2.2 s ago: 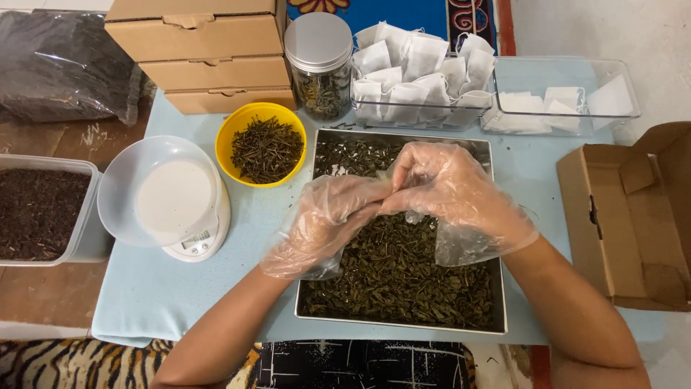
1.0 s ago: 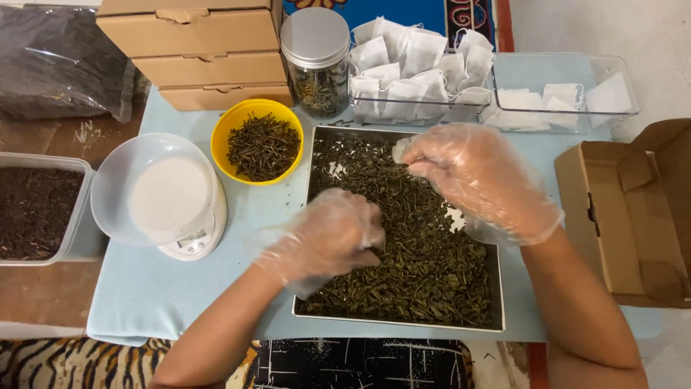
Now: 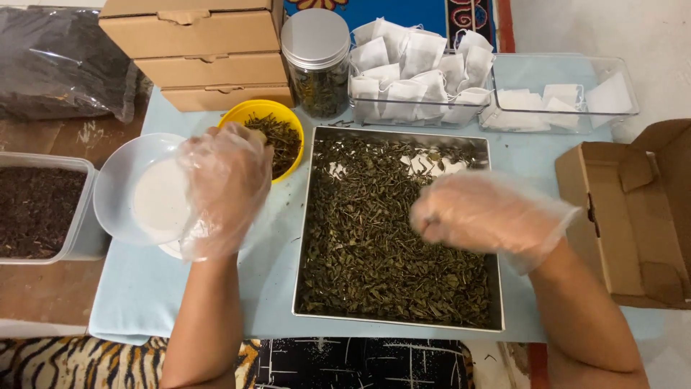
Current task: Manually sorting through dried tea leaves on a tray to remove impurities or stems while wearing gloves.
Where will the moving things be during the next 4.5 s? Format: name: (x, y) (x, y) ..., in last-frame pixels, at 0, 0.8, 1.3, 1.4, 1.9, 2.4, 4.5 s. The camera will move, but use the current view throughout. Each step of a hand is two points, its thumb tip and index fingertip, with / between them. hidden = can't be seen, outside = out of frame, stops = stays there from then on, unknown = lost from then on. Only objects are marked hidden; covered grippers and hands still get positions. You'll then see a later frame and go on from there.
pile of dried green tea leaves: (387, 246) (387, 246) (387, 246) (387, 246) (387, 246) (390, 245) (393, 278)
left hand: (271, 139)/(241, 149) (366, 189)/(369, 183) (316, 148)/(308, 133) (333, 160)/(333, 151) (321, 166)/(307, 157) (259, 149)/(264, 151) (356, 173)/(362, 161)
right hand: (429, 234)/(421, 235) (398, 210)/(386, 195) (398, 168)/(387, 170) (391, 175)/(391, 167) (404, 180)/(393, 171) (454, 208)/(434, 177) (377, 222)/(367, 222)

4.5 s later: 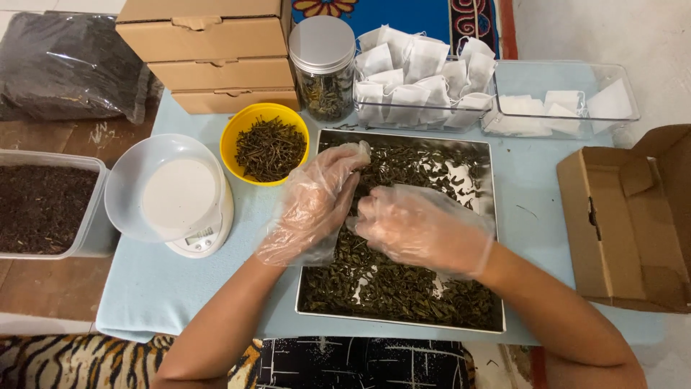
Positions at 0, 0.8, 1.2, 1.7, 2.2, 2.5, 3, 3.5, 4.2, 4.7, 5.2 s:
pile of dried green tea leaves: (397, 274) (398, 240) stops
left hand: (362, 173)/(368, 161) (362, 169)/(366, 169) (357, 169)/(363, 167) (381, 193)/(380, 188) (382, 190)/(378, 188) (368, 176)/(362, 177) (382, 176)/(374, 183) (384, 191)/(380, 192) (284, 127)/(270, 117) (317, 167)/(352, 160) (316, 171)/(348, 164)
right hand: (382, 222)/(372, 222) (402, 167)/(399, 169) (411, 185)/(404, 183) (384, 192)/(385, 188) (393, 173)/(391, 172) (412, 168)/(412, 160) (418, 168)/(410, 162) (393, 180)/(387, 172) (411, 151)/(406, 142) (447, 194)/(431, 175) (415, 179)/(410, 180)

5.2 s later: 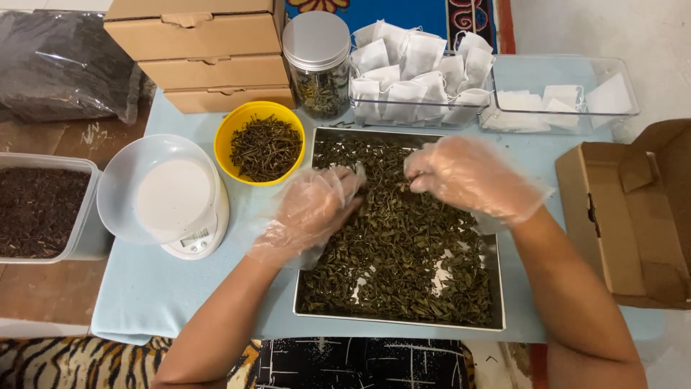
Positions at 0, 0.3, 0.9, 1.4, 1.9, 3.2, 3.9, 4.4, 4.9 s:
pile of dried green tea leaves: (397, 240) (397, 240) (397, 240) (397, 240) (397, 240) (397, 240) (397, 240) (397, 240) (398, 259)
left hand: (311, 172)/(344, 164) (370, 189)/(367, 176) (360, 190)/(369, 179) (370, 187)/(372, 183) (365, 187)/(368, 180) (378, 192)/(380, 184) (354, 169)/(354, 158) (357, 179)/(345, 132) (368, 250)/(374, 194)
right hand: (410, 180)/(405, 180) (408, 189)/(406, 185) (379, 192)/(378, 187) (392, 196)/(387, 191) (397, 196)/(401, 192) (397, 192)/(395, 182) (382, 178)/(376, 171) (433, 212)/(415, 161) (406, 255)/(388, 191)

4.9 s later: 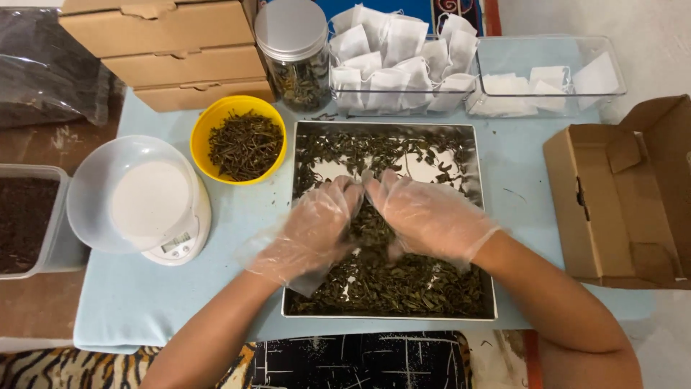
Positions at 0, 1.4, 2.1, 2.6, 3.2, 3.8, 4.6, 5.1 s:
pile of dried green tea leaves: (384, 257) (385, 206) (389, 239) (387, 252) (377, 243) stops
left hand: (357, 246)/(361, 188) (318, 157)/(332, 141) (325, 163)/(339, 149) (332, 164)/(340, 149) (333, 167)/(341, 157) (356, 186)/(357, 182) (319, 169)/(321, 158) (343, 171)/(338, 165)
right hand: (395, 251)/(374, 185) (354, 235)/(361, 250) (410, 181)/(385, 164) (383, 184)/(362, 196) (378, 188)/(375, 189) (364, 188)/(358, 183) (397, 178)/(400, 179) (397, 196)/(397, 200)

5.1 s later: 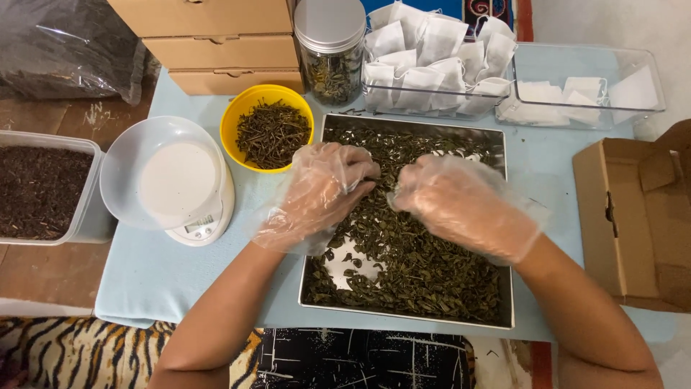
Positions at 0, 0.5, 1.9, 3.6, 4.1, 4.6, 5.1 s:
left hand: (371, 167)/(366, 161) (361, 155)/(358, 139) (376, 172)/(384, 162) (316, 136)/(298, 146) (359, 154)/(341, 159) (392, 193)/(383, 180) (362, 170)/(377, 157)
right hand: (422, 197)/(420, 201) (394, 185)/(391, 181) (422, 192)/(422, 179) (404, 179)/(411, 183) (411, 192)/(411, 192) (396, 203)/(397, 198) (433, 178)/(433, 165)

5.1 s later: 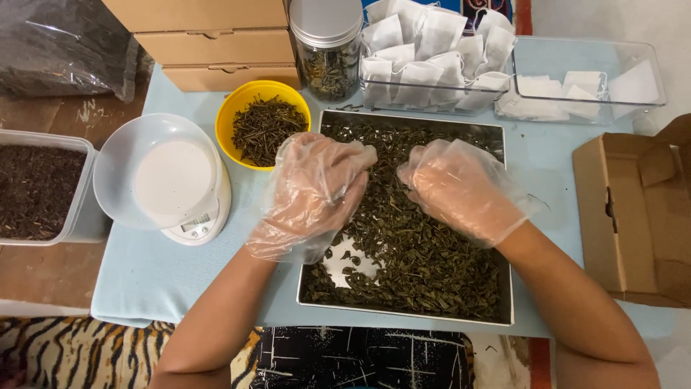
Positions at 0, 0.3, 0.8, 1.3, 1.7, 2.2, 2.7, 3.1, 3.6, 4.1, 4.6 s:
left hand: (360, 167)/(376, 154) (353, 160)/(367, 150) (346, 154)/(358, 142) (346, 151)/(358, 140) (286, 132)/(292, 116) (282, 134)/(272, 119) (281, 131)/(282, 117) (319, 139)/(325, 116) (328, 138)/(333, 120) (378, 134)/(381, 128) (344, 120)/(338, 123)
right hand: (433, 174)/(433, 162) (412, 183)/(398, 184) (436, 183)/(427, 180) (424, 195)/(429, 192) (431, 224)/(390, 201) (388, 162)/(397, 152) (358, 146)/(354, 153) (378, 143)/(368, 137) (384, 139)/(380, 139) (391, 142)/(386, 141) (399, 134)/(394, 128)

